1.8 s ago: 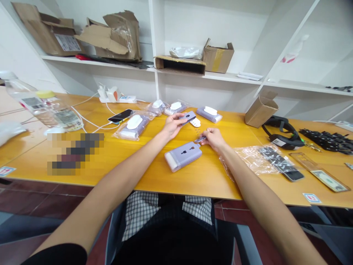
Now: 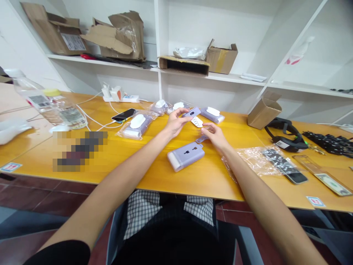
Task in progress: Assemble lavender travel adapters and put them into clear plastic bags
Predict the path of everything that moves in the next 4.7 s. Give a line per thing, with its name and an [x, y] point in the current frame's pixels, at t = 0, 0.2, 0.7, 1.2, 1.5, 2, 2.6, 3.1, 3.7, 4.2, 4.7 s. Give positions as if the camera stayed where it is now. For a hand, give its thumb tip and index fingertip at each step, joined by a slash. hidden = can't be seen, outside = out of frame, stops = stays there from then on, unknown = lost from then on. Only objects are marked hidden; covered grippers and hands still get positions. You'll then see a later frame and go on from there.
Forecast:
lavender adapter body: [186, 156] [186, 156] [186, 156] [181, 140] [182, 132] [190, 134] stops
lavender end cap with spring: [192, 113] [197, 117] [212, 120] [217, 125] [217, 127] [220, 124] [221, 123] [220, 124] [222, 124] [218, 125] [209, 130]
left hand: [193, 119]/[187, 113] [198, 125]/[193, 114] [204, 134]/[203, 122] [184, 145]/[192, 129] [185, 140]/[186, 125] [195, 144]/[198, 127] [196, 141]/[195, 125] stops
right hand: [200, 129]/[202, 126] [200, 131]/[206, 118] [209, 124]/[214, 117] [214, 126]/[220, 126] [217, 124]/[224, 127] [221, 121]/[223, 124] [222, 120]/[225, 126] [222, 120]/[225, 126] [222, 120]/[226, 125] [218, 121]/[226, 127] [206, 131]/[209, 125]

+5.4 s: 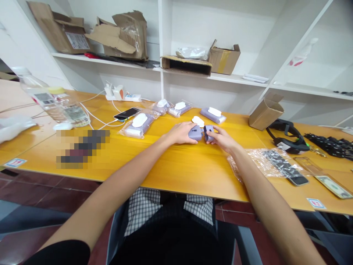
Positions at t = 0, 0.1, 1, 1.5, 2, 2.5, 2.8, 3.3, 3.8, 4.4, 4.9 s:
left hand: [197, 143]/[199, 126] [197, 144]/[199, 127] [199, 144]/[201, 127] [200, 145]/[203, 128] [199, 144]/[202, 126] [199, 145]/[202, 128] [198, 146]/[202, 128] [198, 145]/[204, 129] [198, 145]/[203, 131] [199, 146]/[204, 129] [197, 147]/[202, 133]
right hand: [205, 133]/[206, 128] [204, 132]/[205, 129] [203, 131]/[207, 128] [204, 131]/[209, 128] [204, 129]/[207, 129] [204, 133]/[206, 129] [204, 134]/[207, 130] [204, 135]/[207, 132] [202, 135]/[206, 132] [201, 137]/[203, 128] [200, 149]/[199, 130]

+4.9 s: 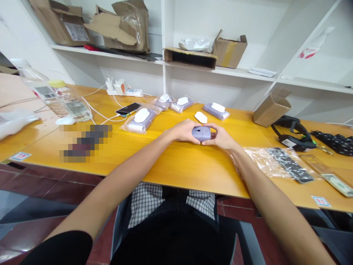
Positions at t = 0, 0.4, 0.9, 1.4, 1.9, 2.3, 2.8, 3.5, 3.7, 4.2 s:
lavender adapter body: [199, 133] [198, 132] [194, 134] [197, 144] [197, 144] [197, 144] [199, 145] [193, 134] stops
white oval plate: [201, 117] [201, 117] [201, 117] [201, 117] [201, 117] [201, 117] [199, 116] [198, 124] stops
left hand: [199, 143]/[204, 129] [202, 139]/[203, 127] [187, 124]/[185, 127] [188, 120]/[188, 124] [189, 126]/[189, 121] [189, 126]/[189, 121] [194, 138]/[198, 127] [188, 140]/[189, 125] [189, 139]/[189, 127] [189, 140]/[189, 123]
right hand: [202, 145]/[202, 126] [200, 144]/[200, 126] [205, 143]/[203, 128] [209, 127]/[210, 125] [208, 131]/[211, 125] [207, 130]/[210, 122] [201, 124]/[200, 117] [202, 129]/[203, 125] [203, 127]/[203, 125] [201, 129]/[199, 125]

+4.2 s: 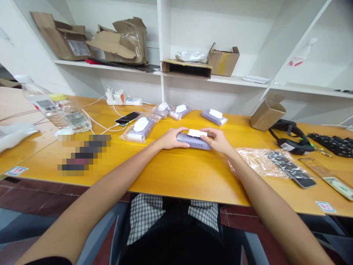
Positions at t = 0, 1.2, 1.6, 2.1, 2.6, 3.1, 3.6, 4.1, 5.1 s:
right hand: [200, 136]/[198, 132] [201, 138]/[197, 133] [202, 135]/[198, 133] [201, 136]/[198, 133] [205, 143]/[200, 137] [204, 144]/[201, 138] [204, 141]/[204, 137] [201, 141]/[201, 137] [195, 142]/[198, 138]

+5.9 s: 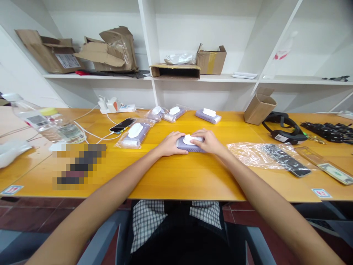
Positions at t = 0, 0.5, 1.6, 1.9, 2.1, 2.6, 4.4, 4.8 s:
lavender adapter body: [190, 146] [191, 146] [191, 143] [192, 142] [191, 142] [190, 141] [214, 143] [319, 151]
white oval plate: [191, 139] [190, 139] [192, 137] [191, 137] [190, 137] [189, 136] [218, 139] [337, 151]
clear plastic bag: [258, 156] [258, 156] [258, 156] [258, 156] [258, 156] [258, 156] [258, 156] [247, 147]
left hand: [188, 154]/[188, 136] [189, 155]/[189, 138] [184, 148]/[184, 135] [185, 149]/[184, 135] [184, 145]/[185, 132] [171, 135]/[172, 130] [204, 151]/[209, 139] [226, 166]/[228, 162]
right hand: [190, 141]/[188, 139] [190, 141]/[189, 142] [200, 141]/[198, 135] [200, 141]/[199, 135] [199, 139]/[197, 135] [206, 136]/[203, 131] [219, 156]/[219, 130] [300, 162]/[314, 151]

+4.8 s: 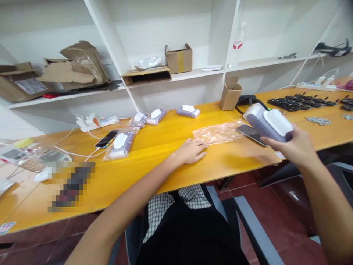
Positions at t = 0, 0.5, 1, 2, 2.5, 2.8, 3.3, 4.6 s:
lavender adapter body: [268, 124] [231, 140] [228, 139] [216, 143] [210, 144] [207, 144] [201, 138] [181, 149]
white oval plate: [277, 121] [235, 137] [230, 136] [215, 137] [208, 139] [204, 138] [197, 135] [181, 144]
clear plastic bag: [220, 133] [187, 142] [183, 147] [177, 149] [174, 151] stops
left hand: [207, 154]/[209, 149] [197, 147]/[192, 134] [202, 154]/[201, 138] [200, 137]/[201, 137] [197, 141]/[199, 138] [197, 136]/[199, 136] [199, 149]/[200, 129] [187, 155]/[190, 134]
right hand: [258, 136]/[268, 124] [232, 149]/[236, 133] [229, 146]/[230, 130] [221, 150]/[216, 135] [214, 150]/[209, 135] [211, 150]/[208, 134] [204, 143]/[210, 131] [196, 148]/[202, 148]

